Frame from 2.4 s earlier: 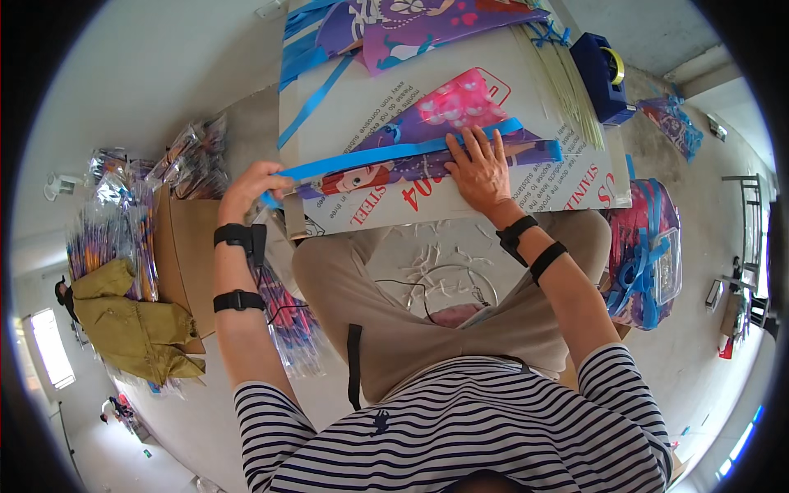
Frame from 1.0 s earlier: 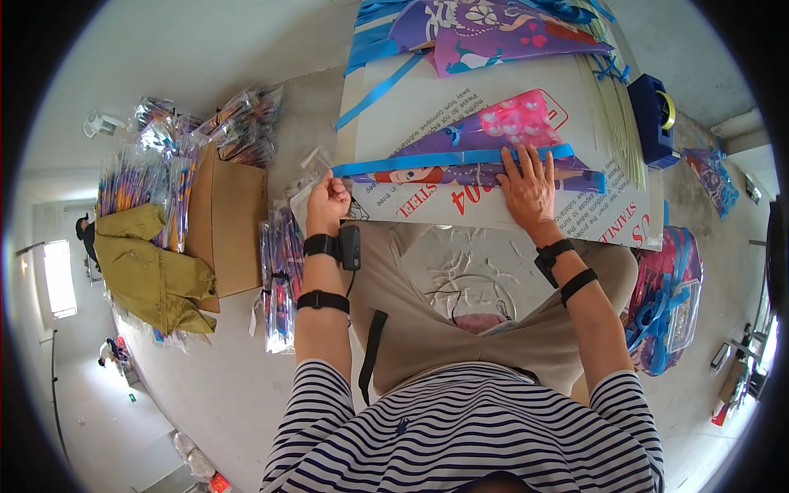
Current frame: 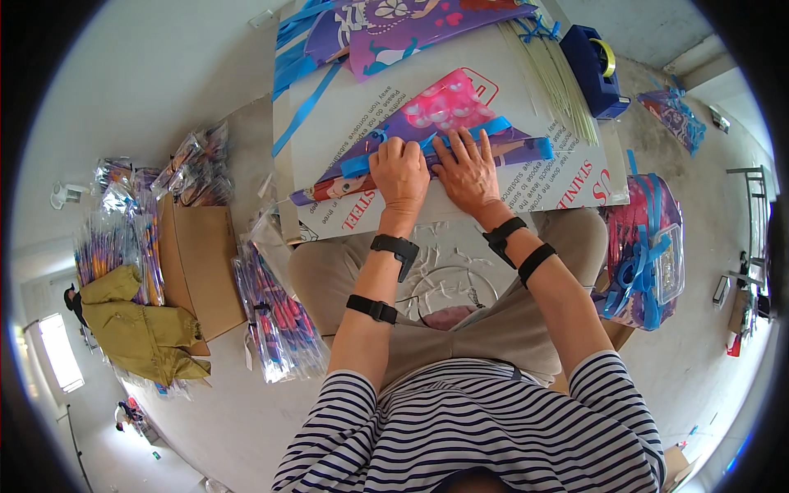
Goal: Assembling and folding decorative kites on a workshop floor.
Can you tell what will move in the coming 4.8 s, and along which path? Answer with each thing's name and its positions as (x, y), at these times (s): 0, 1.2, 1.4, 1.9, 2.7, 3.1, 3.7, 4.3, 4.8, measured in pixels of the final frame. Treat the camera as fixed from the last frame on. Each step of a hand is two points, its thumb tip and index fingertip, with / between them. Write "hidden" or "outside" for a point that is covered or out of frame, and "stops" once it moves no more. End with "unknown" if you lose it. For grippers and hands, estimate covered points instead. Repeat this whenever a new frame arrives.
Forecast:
left hand: (417, 151)/(413, 154) (433, 184)/(424, 154) (430, 181)/(424, 152) (421, 171)/(418, 162) (406, 154)/(413, 149) (406, 158)/(413, 151) (375, 170)/(376, 160) (408, 166)/(417, 146) (408, 163)/(419, 144)
right hand: (438, 166)/(437, 138) (448, 171)/(438, 138) (450, 174)/(440, 144) (460, 169)/(444, 147) (456, 140)/(455, 135) (457, 144)/(457, 134) (457, 145)/(457, 137) (458, 145)/(450, 129) (458, 146)/(448, 135)

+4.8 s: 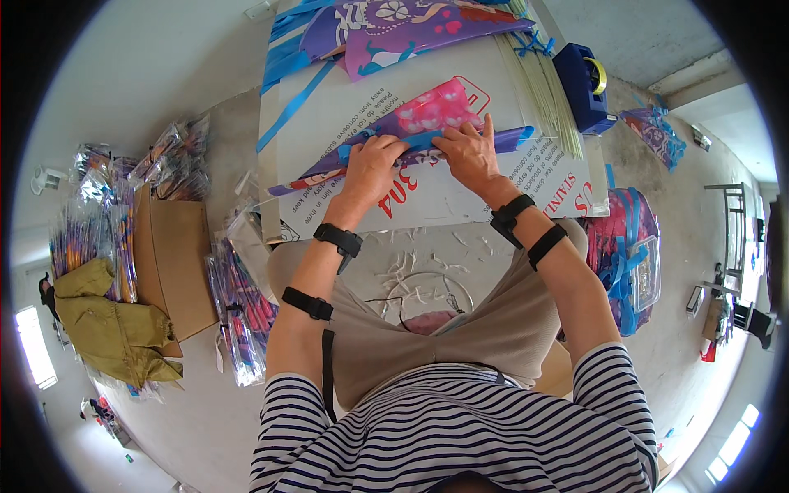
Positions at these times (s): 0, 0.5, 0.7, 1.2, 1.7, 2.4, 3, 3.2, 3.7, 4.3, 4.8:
left hand: (395, 167)/(407, 148) (368, 161)/(365, 160) (363, 157)/(358, 154) (362, 154)/(361, 152) (367, 163)/(366, 155) (402, 152)/(397, 148) (399, 153)/(397, 150) (398, 151)/(397, 151) (399, 149)/(396, 150) (395, 150)/(393, 148) (392, 148)/(391, 146)
right hand: (445, 153)/(436, 141) (445, 151)/(438, 141) (444, 148)/(437, 141) (440, 141)/(445, 125) (438, 145)/(432, 127) (439, 151)/(444, 142) (443, 151)/(441, 144) (443, 152)/(440, 145) (442, 148)/(425, 139) (435, 148)/(424, 139) (424, 165)/(419, 148)

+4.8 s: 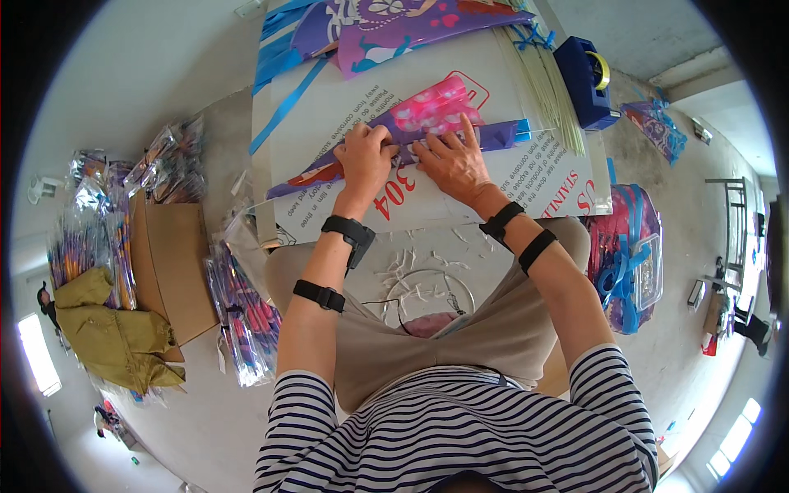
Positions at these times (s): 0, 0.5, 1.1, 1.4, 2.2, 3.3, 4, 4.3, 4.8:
purple printed kite with blue ribbon tails: (404, 142) (402, 143) (399, 130) (397, 131) (405, 122) (403, 130) (392, 133) (433, 114) (390, 146)
left hand: (389, 146)/(387, 145) (369, 173)/(368, 157) (357, 146)/(356, 139) (357, 144)/(355, 134) (417, 174)/(405, 127) (416, 172)/(410, 134) (419, 176)/(416, 138) (238, 259)/(230, 265) (274, 289)/(279, 296)
right hand: (422, 164)/(417, 147) (427, 155)/(419, 144) (440, 126)/(441, 114) (438, 121)/(447, 107) (432, 151)/(435, 114) (457, 140)/(449, 138) (466, 135)/(457, 120) (488, 171)/(475, 154) (454, 218)/(436, 194)

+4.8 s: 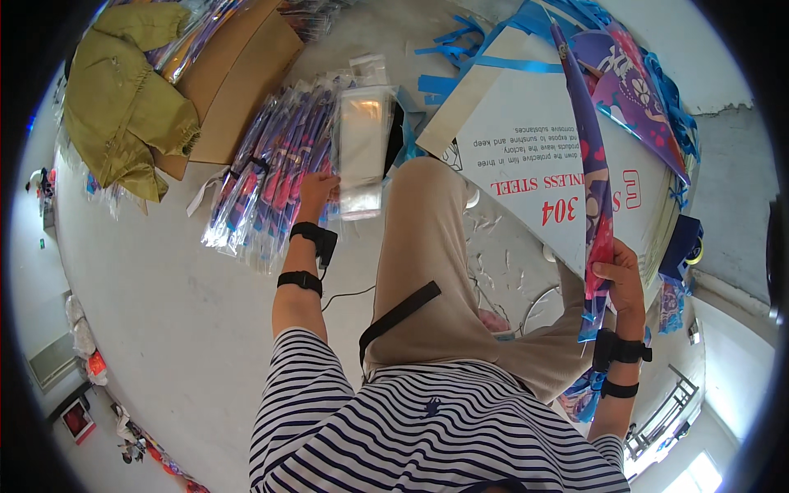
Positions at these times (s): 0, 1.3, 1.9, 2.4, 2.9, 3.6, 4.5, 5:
purple printed kite with blue ribbon tails: (595, 185) (470, 158) (623, 216) (605, 246) (610, 238) (579, 384) (545, 382) (557, 371)
clear plastic sleeve: (362, 150) (377, 137) (571, 76) (559, 92) (583, 167) (601, 183) (596, 211) (602, 201)
left hand: (340, 178)/(336, 188) (454, 143)/(460, 130) outside (594, 22)/outside (577, 261)/(569, 265) (588, 261)/(584, 262) (594, 262)/(587, 260) (592, 255)/(587, 257)
right hand: (594, 268)/(592, 241) (519, 234)/(512, 217) (618, 336)/(620, 320) (602, 328)/(601, 310) (597, 297)/(595, 283) (549, 443)/(553, 428) (529, 438)/(536, 431) (548, 427)/(556, 426)

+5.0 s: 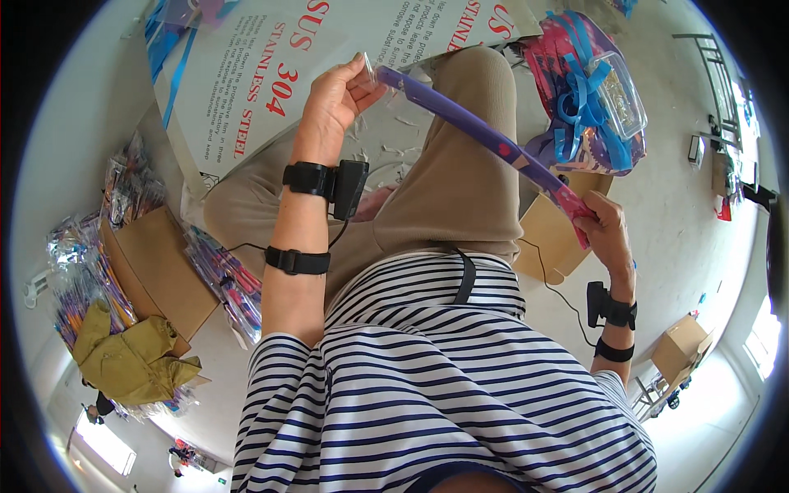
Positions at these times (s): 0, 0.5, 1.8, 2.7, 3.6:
purple printed kite with blue ribbon tails: (515, 157) (510, 161) (472, 150) (295, 146) (36, 172)
clear plastic sleeve: (290, 37) (281, 36) (289, 45) (197, 123) (91, 231)
left hand: (359, 56)/(364, 62) (339, 56)/(358, 52) (352, 68)/(374, 63) (309, 163)/(305, 144) (71, 165)/(71, 158)
right hand: (582, 219)/(587, 210) (568, 229)/(572, 218) (534, 219)/(534, 208) (331, 150)/(331, 140) unknown

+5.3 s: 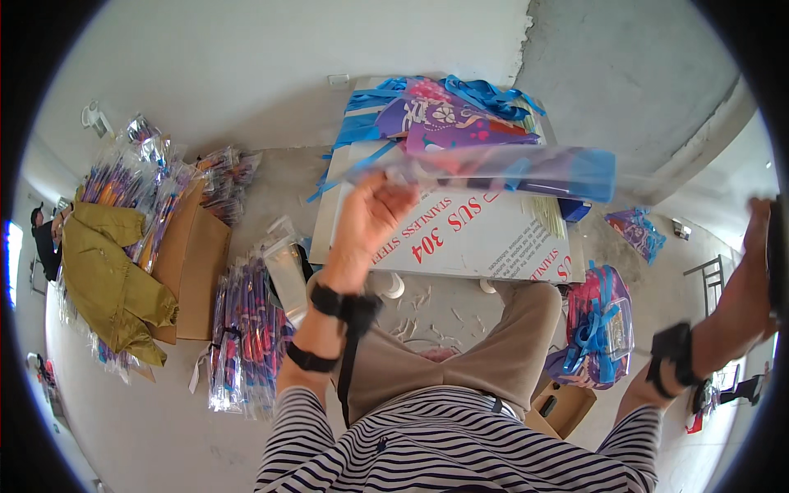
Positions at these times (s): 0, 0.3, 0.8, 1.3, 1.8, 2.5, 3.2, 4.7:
purple printed kite with blue ribbon tails: (475, 169) (398, 160) (393, 177) (389, 181) (393, 181) (395, 185) stops
clear plastic sleeve: (475, 169) (406, 169) (403, 184) (399, 189) stops
left hand: (376, 176)/(391, 175) (356, 112)/(359, 111) (384, 247)/(383, 242) (433, 239)/(426, 212) (440, 241)/(434, 208) (435, 251)/(438, 225) (454, 304)/(450, 297) (436, 286)/(431, 292)
right hand: (729, 242)/(733, 242) (524, 301)/(525, 292) (451, 298)/(448, 290) (445, 276)/(442, 270) (462, 254)/(458, 252) (447, 267)/(442, 267) (459, 311)/(458, 308) (467, 264)/(463, 258)

